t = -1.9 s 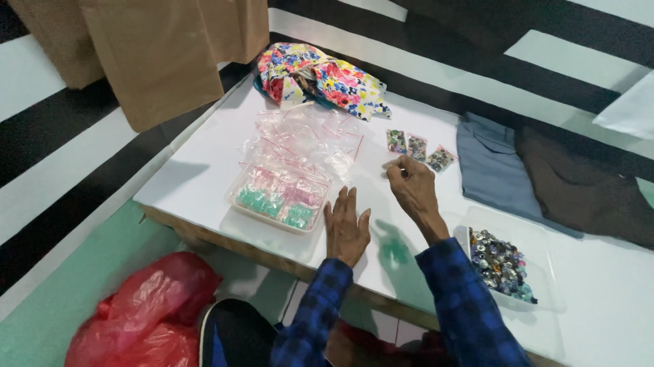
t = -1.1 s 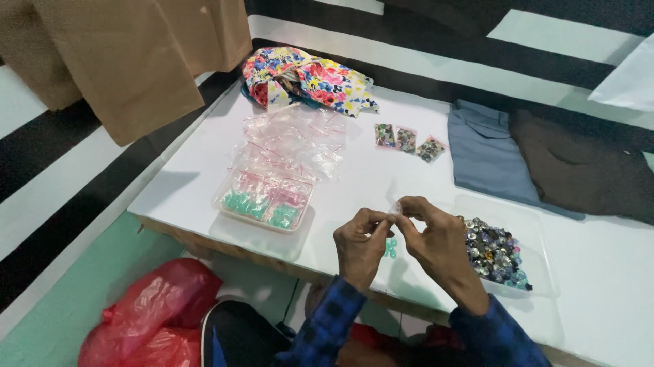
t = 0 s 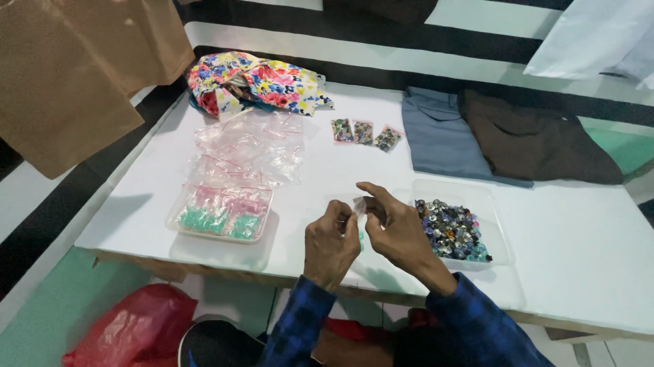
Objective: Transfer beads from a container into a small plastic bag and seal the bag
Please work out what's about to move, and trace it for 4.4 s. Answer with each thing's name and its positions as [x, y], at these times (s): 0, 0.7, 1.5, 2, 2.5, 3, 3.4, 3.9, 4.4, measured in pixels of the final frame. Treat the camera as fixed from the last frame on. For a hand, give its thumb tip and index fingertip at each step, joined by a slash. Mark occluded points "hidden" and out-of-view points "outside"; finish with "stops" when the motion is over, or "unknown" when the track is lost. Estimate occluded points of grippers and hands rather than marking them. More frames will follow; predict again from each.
small clear zip bag: [359, 206] [357, 208] [364, 249] [346, 250] [335, 239] [339, 237] [336, 232] [332, 231] [324, 231]
left hand: [353, 219]/[352, 217] [348, 219]/[350, 215] [359, 251]/[363, 245] [343, 245]/[345, 245] [320, 241]/[321, 235] [331, 234]/[332, 231] [329, 233]/[331, 225] [326, 232]/[329, 220] [318, 231]/[320, 224]
right hand: [371, 217]/[356, 185] [366, 219]/[359, 202] [376, 255]/[365, 256] [354, 244]/[348, 241] [369, 242]/[366, 223] [371, 236]/[367, 230] [352, 225]/[348, 214] [349, 219]/[345, 205] [361, 232]/[352, 225]

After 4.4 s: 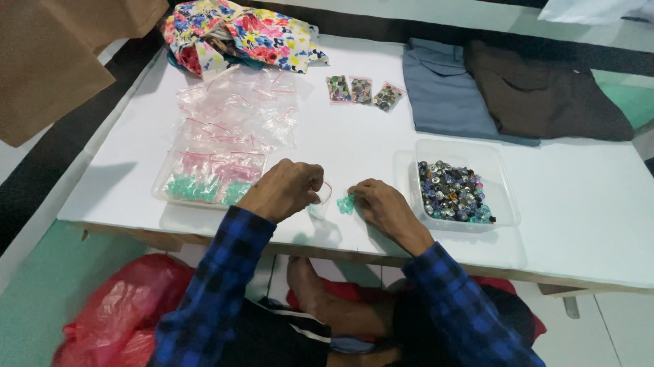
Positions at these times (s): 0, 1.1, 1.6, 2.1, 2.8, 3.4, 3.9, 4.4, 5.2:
small pile of green beads: [346, 204] [341, 206] [340, 208] [336, 211] [336, 211] [305, 210] [304, 211] [318, 208] [323, 216]
left hand: [313, 201]/[315, 193] [311, 197]/[313, 185] [312, 199]/[315, 191] [312, 200]/[317, 186] [315, 201]/[321, 170] [305, 198]/[311, 170] [306, 200]/[312, 170] [311, 199]/[315, 168] [326, 181]/[319, 182]
right hand: [360, 200]/[349, 193] [335, 187]/[331, 175] [358, 207]/[345, 200] [361, 201]/[354, 191] [327, 190]/[317, 180] [338, 216]/[332, 209] [321, 189]/[315, 178] [312, 208]/[320, 160] [332, 192]/[330, 159]

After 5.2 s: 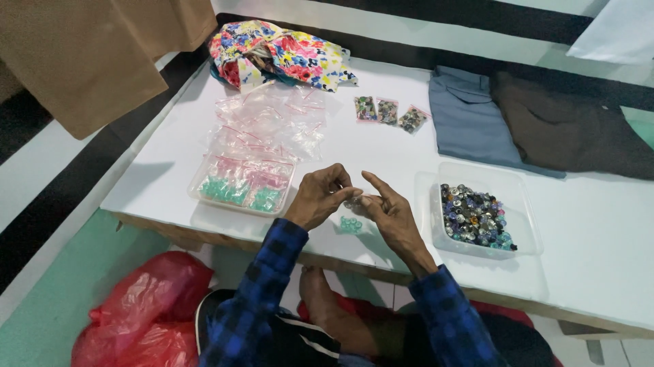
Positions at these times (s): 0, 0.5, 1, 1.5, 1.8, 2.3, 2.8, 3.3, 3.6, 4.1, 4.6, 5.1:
small clear zip bag: [354, 211] [353, 208] [354, 212] [356, 213] [357, 216] [369, 193] [325, 181] [284, 168] [274, 181] [276, 182] [272, 189] [272, 193]
small pile of green beads: [350, 224] [355, 220] [356, 225] [360, 223] [359, 227] [365, 207] [315, 194] [276, 183] [270, 196] [272, 196] [273, 203] [274, 206]
left hand: [359, 191]/[351, 191] [359, 183]/[355, 182] [362, 181]/[358, 183] [359, 180]/[356, 182] [368, 191]/[363, 188] [366, 216]/[355, 202] [312, 204]/[304, 197] [274, 192]/[269, 187] [268, 200]/[253, 190] [270, 201]/[253, 188] [291, 210]/[274, 195] [295, 224]/[282, 202]
right hand: [363, 201]/[363, 170] [357, 204]/[360, 180] [354, 208]/[359, 182] [358, 205]/[358, 191] [360, 205]/[361, 191] [377, 185]/[379, 185] [336, 181]/[343, 176] [295, 155]/[295, 157] [282, 162]/[287, 159] [281, 163]/[289, 161] [280, 179]/[288, 157] [279, 193]/[274, 179]

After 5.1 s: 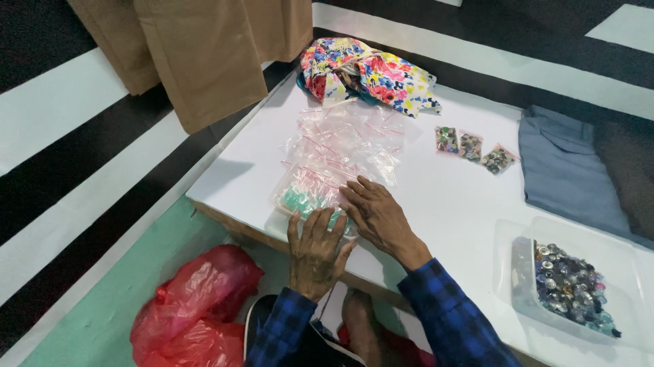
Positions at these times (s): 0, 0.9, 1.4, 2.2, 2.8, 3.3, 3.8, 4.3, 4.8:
small clear zip bag: [335, 206] [333, 217] [334, 217] [372, 208] stops
small pile of green beads: [335, 219] [335, 231] [335, 232] [372, 221] stops
left hand: [353, 241]/[345, 217] [352, 255]/[344, 239] [347, 255]/[344, 237] [370, 260]/[362, 232] [543, 284]/[540, 279] [551, 268]/[577, 267] [534, 272]/[578, 264] [558, 269]/[578, 264] [550, 279]/[576, 277]
right hand: [343, 207]/[339, 192] [352, 224]/[339, 202] [349, 226]/[338, 199] [379, 226]/[381, 188] [592, 292]/[580, 287] [613, 293]/[596, 287] [611, 292]/[580, 281] [607, 266]/[592, 265] [584, 307]/[588, 315]

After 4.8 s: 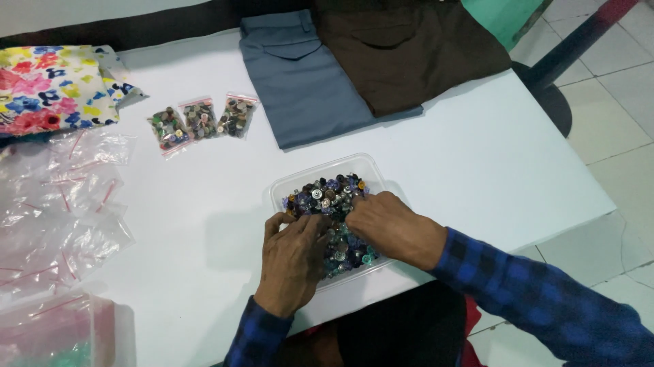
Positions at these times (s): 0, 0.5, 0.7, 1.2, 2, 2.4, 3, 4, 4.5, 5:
left hand: [314, 245]/[330, 229] [337, 239]/[334, 227] [342, 237]/[340, 227] [336, 234]/[344, 233] [342, 234]/[344, 227] [340, 231]/[342, 224] [339, 232]/[340, 227] [337, 239]/[340, 229] [335, 235]/[335, 225] [336, 232]/[333, 220]
right hand: [367, 228]/[372, 235] [340, 228]/[350, 239] [343, 225]/[349, 239] [376, 216]/[377, 215] [371, 214]/[372, 214] [372, 199]/[376, 201] [379, 203]/[384, 210] [375, 213]/[381, 220] [373, 211]/[379, 220] [344, 221]/[338, 215]

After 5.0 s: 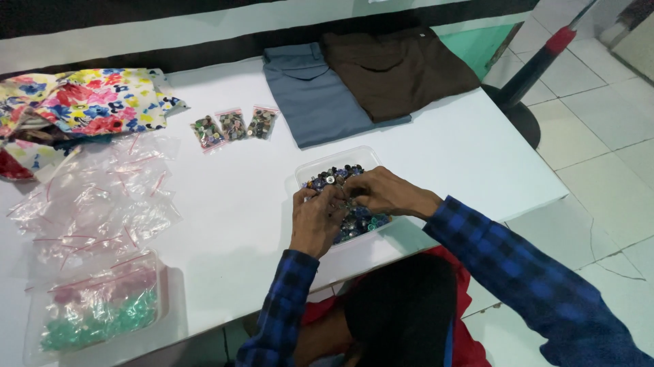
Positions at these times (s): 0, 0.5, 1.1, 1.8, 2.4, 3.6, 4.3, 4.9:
three green beads: hidden [307, 227] [254, 258] stops
left hand: [343, 212]/[341, 201] [301, 240]/[295, 233] [243, 273]/[238, 267] [254, 275]/[243, 261] [346, 223]/[349, 208] [342, 198]/[347, 192] [327, 208]/[340, 183] [329, 209]/[340, 185]
right hand: [350, 200]/[345, 196] [313, 231]/[303, 227] [245, 268]/[241, 256] [269, 299]/[267, 278] [360, 190]/[362, 192] [378, 206]/[373, 204] [367, 190]/[356, 193] [366, 196]/[368, 193]

